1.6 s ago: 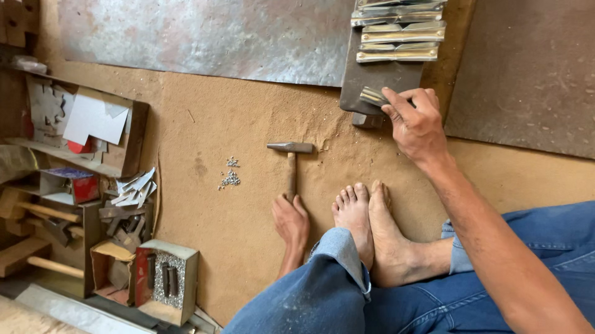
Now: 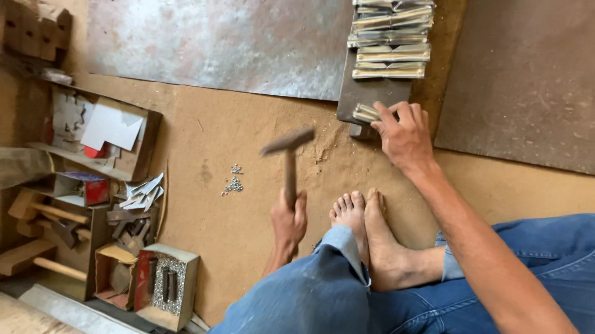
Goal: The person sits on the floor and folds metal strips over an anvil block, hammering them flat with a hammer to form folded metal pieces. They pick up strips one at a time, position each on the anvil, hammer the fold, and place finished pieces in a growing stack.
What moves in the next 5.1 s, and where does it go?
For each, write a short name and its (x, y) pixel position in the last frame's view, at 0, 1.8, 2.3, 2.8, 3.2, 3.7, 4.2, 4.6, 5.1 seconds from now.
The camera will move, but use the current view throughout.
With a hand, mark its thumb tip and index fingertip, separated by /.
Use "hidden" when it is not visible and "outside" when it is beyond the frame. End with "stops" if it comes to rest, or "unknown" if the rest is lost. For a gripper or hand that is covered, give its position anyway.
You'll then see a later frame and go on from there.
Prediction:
small hammer with dark wooden handle: (290, 165) (230, 270) stops
broad-headed hammer with light wooden handle: hidden outside outside outside (80, 278) (178, 62) (316, 159) (359, 134) (343, 124)
wooden mallet: hidden outside (232, 301) stops
folded metal strip: (367, 114) hidden hidden (543, 150) (404, 103) (345, 28) (386, 116) stops
left hand: (302, 195)/(298, 199) outside (281, 329)/outside unknown

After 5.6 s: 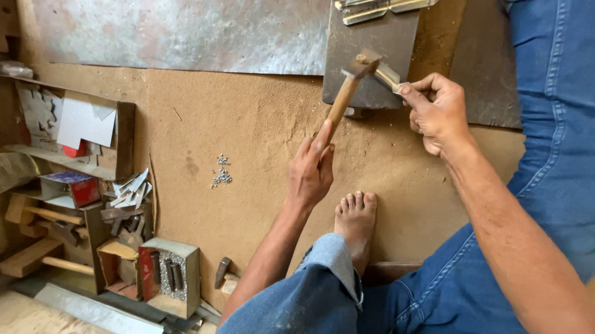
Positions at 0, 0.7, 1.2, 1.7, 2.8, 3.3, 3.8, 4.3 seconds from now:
broad-headed hammer with light wooden handle: (340, 105) (322, 123) (362, 127) (336, 115) (311, 161) (281, 183) stops
folded metal strip: (392, 81) (389, 97) (388, 94) (401, 92) (399, 94) (383, 167) (376, 130) (377, 111)
left hand: (331, 149)/(325, 124) (323, 165)/(313, 141) (342, 170)/(343, 144) (329, 156)/(324, 130) (316, 187)/(305, 164) (372, 174)/(357, 163) (371, 149)/(374, 147) (372, 107)/(384, 106)
right hand: (405, 87)/(412, 93) (415, 90)/(405, 80) (413, 109)/(411, 97) (407, 107)/(412, 93) (412, 108)/(405, 100) (396, 147)/(419, 165) (394, 148)/(398, 118) (369, 145)/(370, 76)

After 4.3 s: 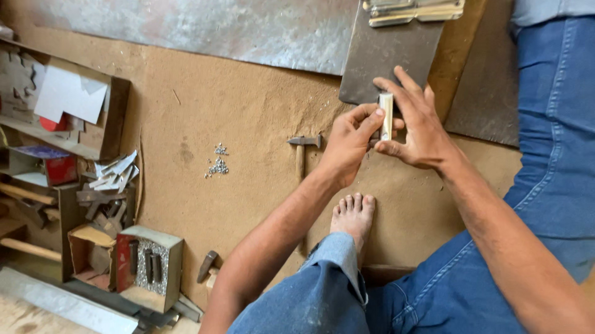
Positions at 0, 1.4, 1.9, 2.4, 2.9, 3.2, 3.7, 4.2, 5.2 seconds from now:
broad-headed hammer with light wooden handle: (300, 170) (330, 134) (351, 115) (336, 116) (337, 124) (376, 124) (356, 108) (365, 119) (374, 120)
folded metal strip: (386, 116) (386, 93) (391, 83) (494, 57) (518, 46) stops
folded metal strip: (415, 17) (415, 17) (415, 17) (415, 17) (412, 46) (407, 93) (411, 96) (415, 94) (423, 95)
left hand: (380, 112)/(391, 112) (313, 177)/(311, 151) (323, 173)/(321, 147) (319, 167)/(317, 137) (317, 174)/(317, 145) (333, 182)/(337, 157) (326, 161)/(326, 134) (333, 163)/(335, 140) (332, 182)/(333, 156)
right hand: (376, 148)/(381, 82) (372, 124)/(382, 76) (372, 109)/(410, 61) (435, 83)/(510, 37) (426, 59)/(430, 52) (412, 104)/(420, 105) (407, 104)/(417, 107) (411, 98)/(417, 103) (421, 109)/(419, 95)

